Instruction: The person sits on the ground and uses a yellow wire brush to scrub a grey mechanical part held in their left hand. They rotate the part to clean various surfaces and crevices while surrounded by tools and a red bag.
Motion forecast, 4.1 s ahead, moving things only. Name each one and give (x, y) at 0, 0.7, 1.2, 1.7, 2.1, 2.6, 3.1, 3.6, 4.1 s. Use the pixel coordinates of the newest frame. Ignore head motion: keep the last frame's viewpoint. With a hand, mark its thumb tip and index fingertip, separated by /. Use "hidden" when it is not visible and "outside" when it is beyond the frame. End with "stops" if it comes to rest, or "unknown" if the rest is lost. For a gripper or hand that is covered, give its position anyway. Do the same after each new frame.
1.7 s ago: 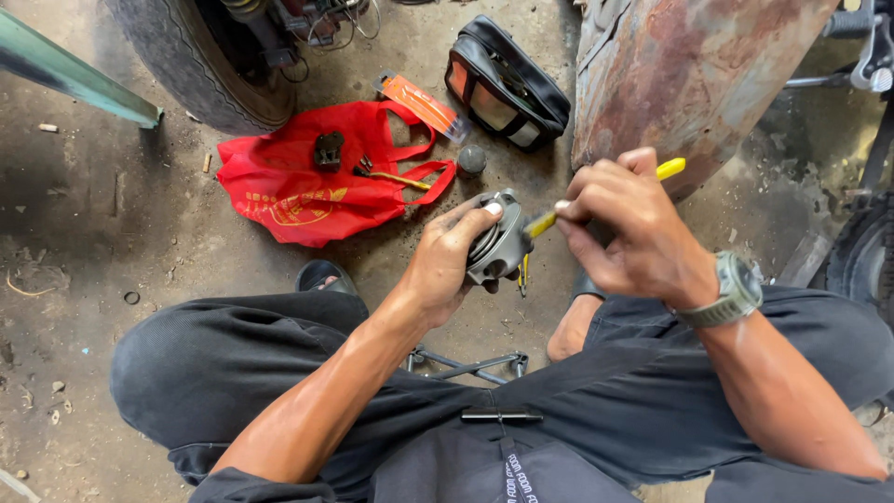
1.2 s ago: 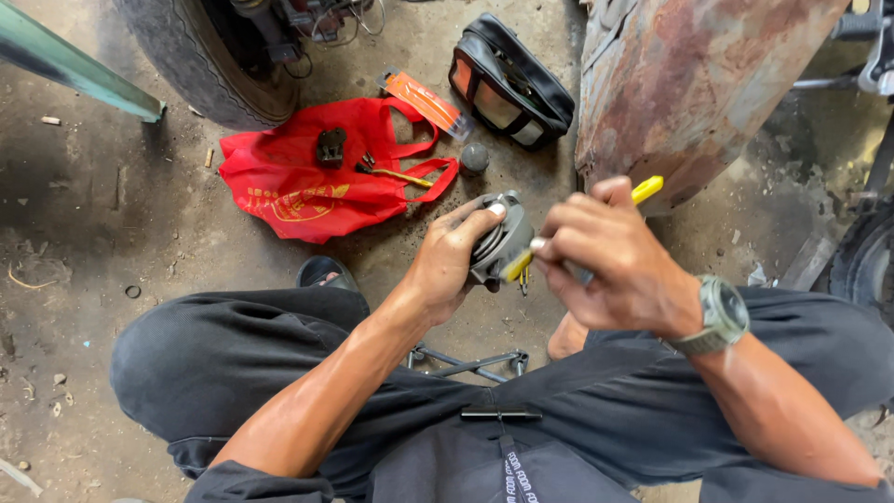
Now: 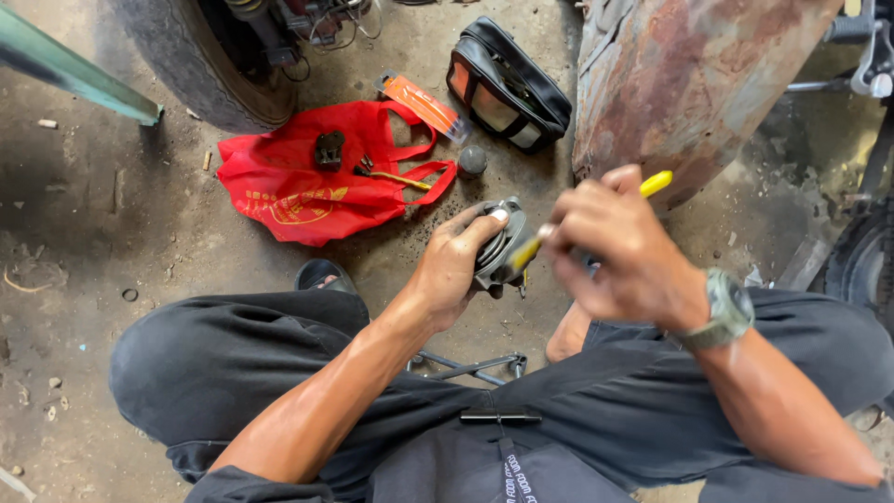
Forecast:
yellow wire brush: (584, 224) (568, 233) (603, 199) (565, 239) (589, 214) (584, 216) (585, 218) (656, 177) (686, 182)
left hand: (503, 215)/(508, 227) (499, 210)/(501, 221) (499, 213)/(506, 222) (499, 214)/(506, 222) (498, 213)/(505, 222) (495, 216)/(503, 222) (500, 215)/(504, 226) (494, 199)/(510, 189) (503, 237)/(509, 181)
right hand: (547, 237)/(565, 257) (532, 257)/(550, 269) (558, 216)/(573, 226) (525, 265)/(541, 273) (547, 233)/(564, 244) (545, 232)/(559, 246) (541, 236)/(559, 248) (633, 177)/(646, 170) (662, 182)/(677, 176)

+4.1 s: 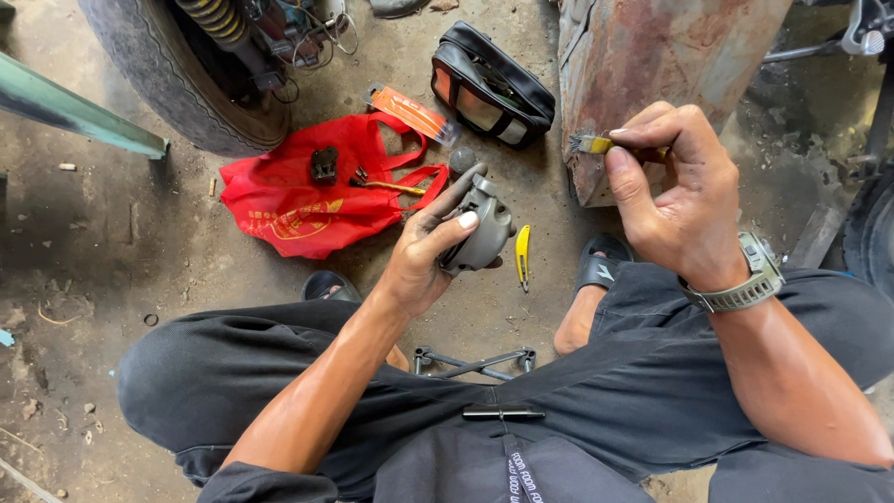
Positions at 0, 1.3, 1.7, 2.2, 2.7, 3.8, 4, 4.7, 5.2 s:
grey metal brake caliper: (478, 229) (513, 279) (467, 238) (435, 188) (432, 172) (426, 177) (433, 181) stops
yellow wire brush: (636, 148) (605, 134) (532, 49) (507, 111) (493, 126) (499, 134) (499, 137) (506, 135) (543, 105)
left hand: (472, 220)/(479, 169) (496, 301)/(522, 235) (444, 243)/(486, 202) (465, 218)/(454, 160) (464, 196)/(448, 142) (457, 199)/(437, 143) (464, 204)/(444, 149) (462, 207)/(440, 148) (464, 213)/(451, 151)
right hand: (615, 151)/(626, 144) (582, 135)/(594, 131) (510, 41)/(519, 43) (485, 107)/(489, 97) (467, 141)/(482, 145) (470, 143)/(485, 151) (470, 150)/(488, 157) (472, 149)/(490, 156) (526, 107)/(532, 111)

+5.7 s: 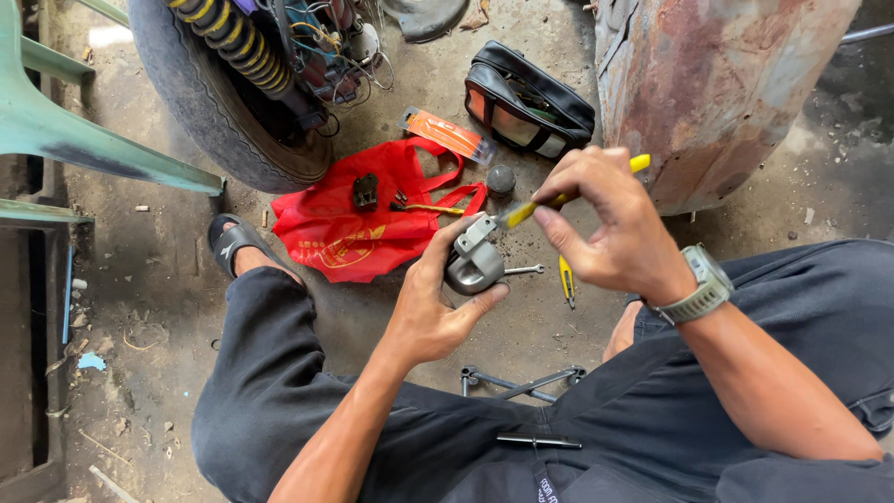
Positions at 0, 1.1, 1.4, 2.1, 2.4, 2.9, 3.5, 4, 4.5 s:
yellow wire brush: (573, 193) (557, 217) (554, 222) (537, 247) (539, 241) (532, 248) (545, 232) (535, 241) (538, 232)
left hand: (505, 289)/(478, 214) (495, 279)/(473, 216) (495, 279)/(473, 216) (492, 280)/(468, 219) (492, 282)/(467, 219) (488, 283)/(464, 220) (490, 283)/(467, 218) (489, 283)/(466, 218) (487, 290)/(472, 223)
right hand: (533, 207)/(536, 201) (511, 219)/(525, 231) (514, 221)/(525, 230) (492, 253)/(504, 260) (497, 246)/(509, 255) (492, 257)/(502, 268) (500, 235)/(510, 245) (494, 249)/(506, 261) (496, 252)/(513, 259)

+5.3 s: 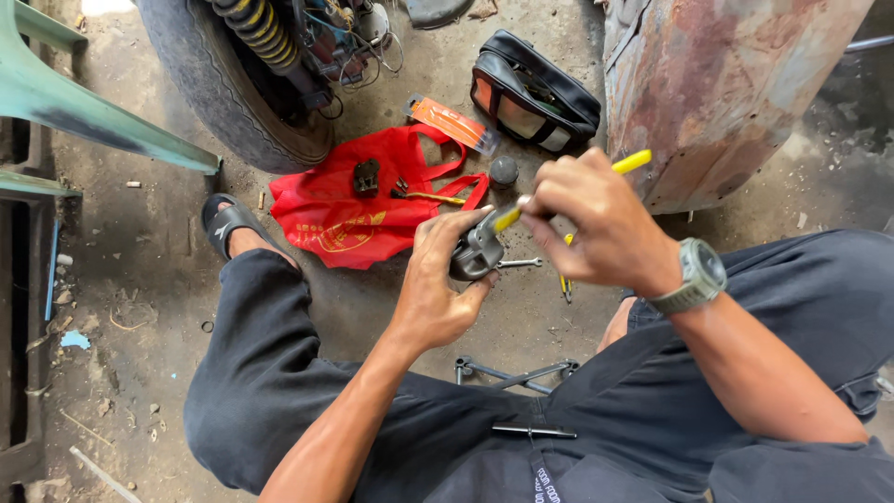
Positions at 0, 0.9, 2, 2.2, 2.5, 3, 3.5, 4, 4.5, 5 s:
grey metal brake caliper: (476, 249) (475, 249) (483, 246) (465, 233) (460, 231) (466, 243) (456, 240) (449, 238) (451, 239) (462, 253)
yellow wire brush: (570, 193) (555, 211) (576, 199) (574, 198) (567, 202) (573, 203) (567, 200) (571, 207) (582, 197) (552, 214)
left hand: (494, 278)/(488, 211) (495, 279)/(486, 211) (499, 270)/(480, 205) (479, 251)/(480, 199) (475, 232)/(477, 200) (489, 255)/(464, 203) (465, 248)/(462, 208) (455, 238)/(455, 208) (455, 247)/(454, 210) (464, 249)/(469, 226)
right hand: (523, 215)/(541, 223) (510, 234)/(530, 243) (553, 192)/(553, 184) (550, 196)/(552, 189) (543, 203)/(545, 195) (541, 203)/(542, 197) (536, 212)/(542, 202) (524, 221)/(533, 216) (537, 204)/(547, 201) (524, 226)/(525, 192)

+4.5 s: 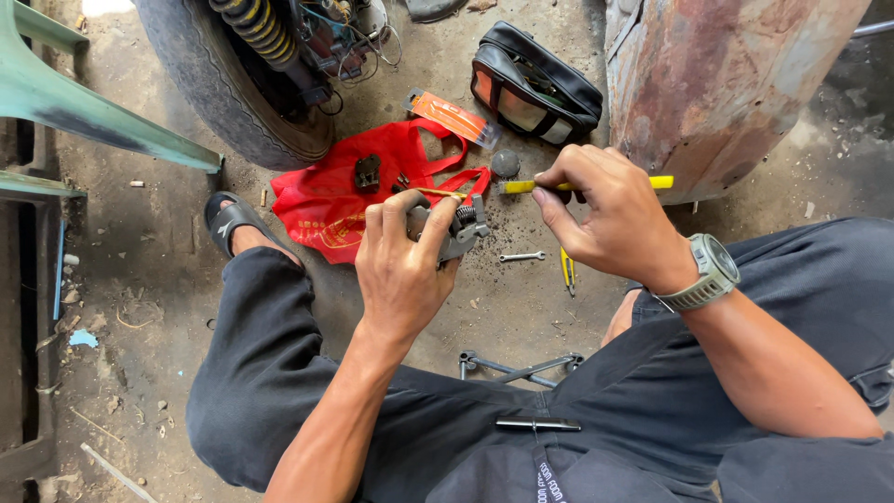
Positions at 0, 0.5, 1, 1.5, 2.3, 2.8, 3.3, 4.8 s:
grey metal brake caliper: (450, 229) (461, 243) (483, 284) (491, 303) (497, 301) (467, 285) (466, 282) (471, 288)
yellow wire brush: (583, 184) (552, 202) (528, 239) (514, 247) (512, 248) (523, 252) (518, 259) (507, 256)
left hand: (454, 238)/(452, 200) (463, 239)/(468, 215) (499, 309)/(475, 252) (521, 319)/(494, 282) (522, 320)/(492, 297) (492, 294)/(453, 256) (490, 294)/(461, 255) (494, 305)/(468, 262)
right hand: (536, 192)/(547, 188) (523, 214)/(524, 181) (511, 252)/(511, 221) (500, 261)/(502, 241) (497, 260)/(492, 238) (505, 260)/(507, 249) (497, 259)/(504, 267) (496, 261)/(497, 264)

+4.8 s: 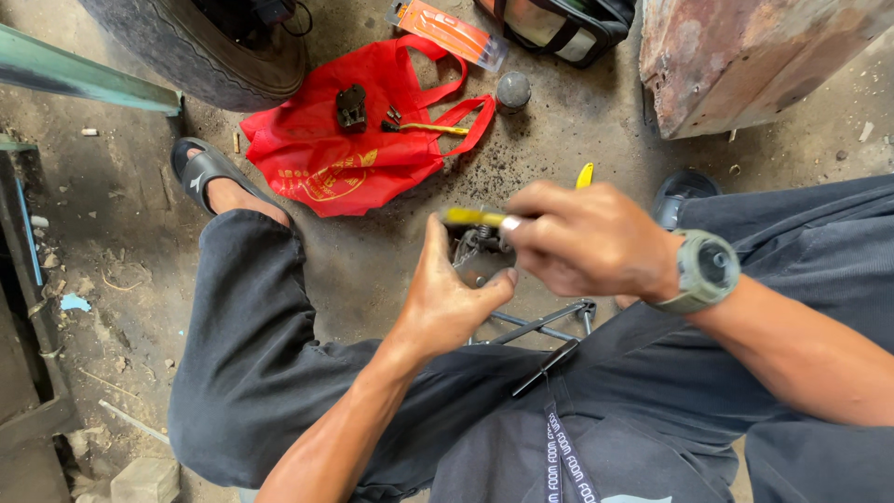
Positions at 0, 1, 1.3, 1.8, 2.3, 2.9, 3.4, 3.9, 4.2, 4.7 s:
grey metal brake caliper: (479, 257) (471, 245) (464, 241) (456, 229) (461, 231) (466, 233) (457, 228) (455, 225) (455, 225) (470, 244)
yellow wire brush: (525, 228) (525, 223) (523, 222) (535, 217) (522, 219) (578, 156) (574, 214) (573, 219) (572, 209) (565, 220)
left hand: (507, 277)/(474, 225) (499, 264)/(461, 215) (494, 259)/(454, 206) (485, 248)/(446, 192) (490, 252)/(448, 194) (496, 257)/(459, 194) (488, 247)/(444, 181) (480, 241)/(443, 182) (482, 241)/(448, 188) (484, 249)/(460, 213)
right hand: (512, 235)/(513, 239) (516, 234)/(524, 239) (512, 231)/(524, 241) (518, 222)/(542, 239) (507, 222)/(524, 239) (567, 155)/(573, 155) (557, 197)/(556, 196) (548, 205)/(550, 201) (550, 194)/(553, 194) (541, 206)/(538, 197)

